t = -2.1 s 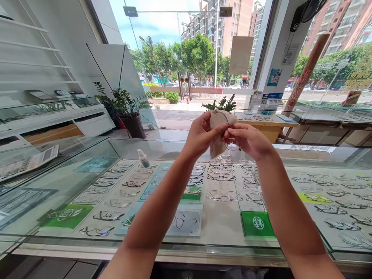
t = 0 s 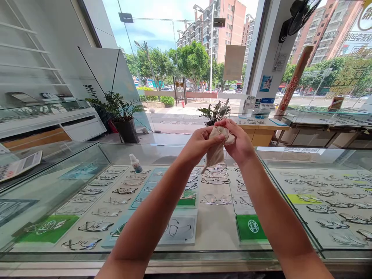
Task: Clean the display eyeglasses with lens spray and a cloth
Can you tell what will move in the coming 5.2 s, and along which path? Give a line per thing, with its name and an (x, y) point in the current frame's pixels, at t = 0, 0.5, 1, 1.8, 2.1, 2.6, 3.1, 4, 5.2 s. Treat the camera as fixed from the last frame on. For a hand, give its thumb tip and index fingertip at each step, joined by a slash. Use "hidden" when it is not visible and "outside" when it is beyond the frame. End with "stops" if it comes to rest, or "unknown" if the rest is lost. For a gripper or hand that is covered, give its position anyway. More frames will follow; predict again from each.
left hand: (228, 136)/(226, 137) (223, 126)/(225, 133) (227, 132)/(224, 133) (223, 126)/(221, 131) (225, 128)/(224, 136) (227, 132)/(223, 132) (224, 130)/(224, 134) (220, 123)/(219, 133) (221, 124)/(221, 134)

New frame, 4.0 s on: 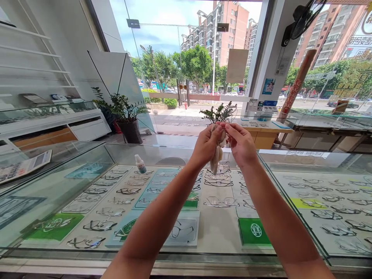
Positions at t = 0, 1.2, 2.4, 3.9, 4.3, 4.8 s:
beige cleaning cloth: (217, 149) (220, 149) (221, 142) (138, 201) stops
thin light metal round eyeglasses: (224, 134) (228, 135) (226, 132) (228, 147) (237, 142) (233, 141)
left hand: (225, 126)/(224, 135) (226, 127)/(226, 136) (221, 129)/(227, 128) (173, 159)/(171, 148) (229, 146)/(227, 120) (227, 145)/(223, 125)
right hand: (226, 125)/(222, 125) (230, 123)/(226, 125) (224, 130)/(218, 128) (229, 138)/(226, 145) (239, 138)/(238, 148) (235, 137)/(235, 146)

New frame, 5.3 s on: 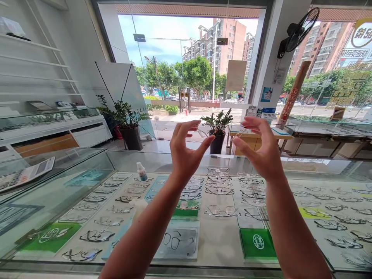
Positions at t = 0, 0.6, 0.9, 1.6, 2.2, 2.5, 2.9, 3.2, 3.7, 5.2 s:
left hand: (214, 137)/(201, 123) (212, 136)/(199, 123) (212, 136)/(195, 122) (213, 136)/(198, 127) (213, 136)/(198, 127) (213, 136)/(199, 127) (214, 137)/(200, 127) (214, 138)/(200, 126) (210, 135)/(198, 125) (207, 133)/(194, 123)
right hand: (235, 139)/(242, 121) (231, 138)/(239, 126) (231, 137)/(238, 127) (233, 137)/(238, 128) (233, 138)/(236, 129) (233, 138)/(236, 130) (233, 139)/(236, 130) (233, 139)/(236, 130) (235, 137)/(237, 128) (232, 137)/(234, 126)

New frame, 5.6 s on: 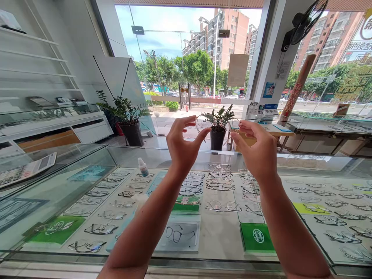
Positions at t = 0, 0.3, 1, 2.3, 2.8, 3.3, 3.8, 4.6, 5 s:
left hand: (210, 129)/(197, 119) (211, 129)/(197, 120) (205, 127)/(194, 117) (204, 128)/(194, 119) (216, 133)/(201, 125) (214, 132)/(202, 122) (209, 132)/(197, 119) stops

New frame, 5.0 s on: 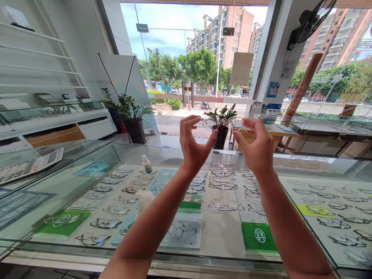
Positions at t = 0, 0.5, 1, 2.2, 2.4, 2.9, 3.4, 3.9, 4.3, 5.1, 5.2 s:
thin light metal round eyeglasses: (222, 123) (220, 124) (221, 123) (229, 136) (230, 137) (228, 136) (228, 136) (226, 144) (231, 170) (226, 196) (226, 196)
left hand: (216, 132)/(203, 120) (215, 130)/(199, 120) (213, 130)/(195, 118) (225, 140)/(219, 123) (225, 141)/(219, 123) (225, 142)/(219, 125) (224, 138)/(222, 141) (226, 138)/(224, 143) (225, 172)/(225, 175) (224, 194)/(224, 195) (224, 194)/(224, 195)
right hand: (237, 131)/(242, 121) (234, 133)/(239, 122) (249, 127)/(248, 122) (234, 137)/(233, 139) (234, 138)/(232, 141) (228, 141)/(227, 142) (230, 136)/(229, 136) (227, 141)/(222, 141) (237, 134)/(242, 146) (231, 137)/(242, 150) (231, 138)/(241, 150)

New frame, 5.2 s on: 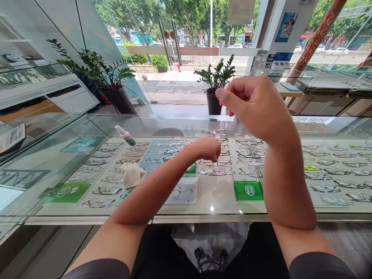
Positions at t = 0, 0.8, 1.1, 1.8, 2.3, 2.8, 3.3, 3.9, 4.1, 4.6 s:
dark-rimmed eyeglasses: (220, 155) (217, 152) (222, 146) (207, 88) (209, 88) (209, 89) (211, 91) (204, 82) (207, 80) (216, 78)
left hand: (214, 162)/(214, 162) (213, 152)/(214, 153) (217, 147)/(217, 149) (209, 88)/(208, 95) (210, 90)/(208, 95) (208, 89)/(208, 95) (205, 91)/(203, 98) (189, 97)/(186, 101) (193, 91)/(188, 97) (206, 94)/(200, 100)
right hand: (214, 92)/(230, 111) (211, 94)/(225, 111) (214, 91)/(224, 111) (214, 94)/(216, 96) (211, 99)/(213, 102) (214, 97)/(214, 101) (222, 98)/(223, 100) (238, 86)/(238, 90) (244, 78)/(243, 80) (214, 88)/(226, 81)

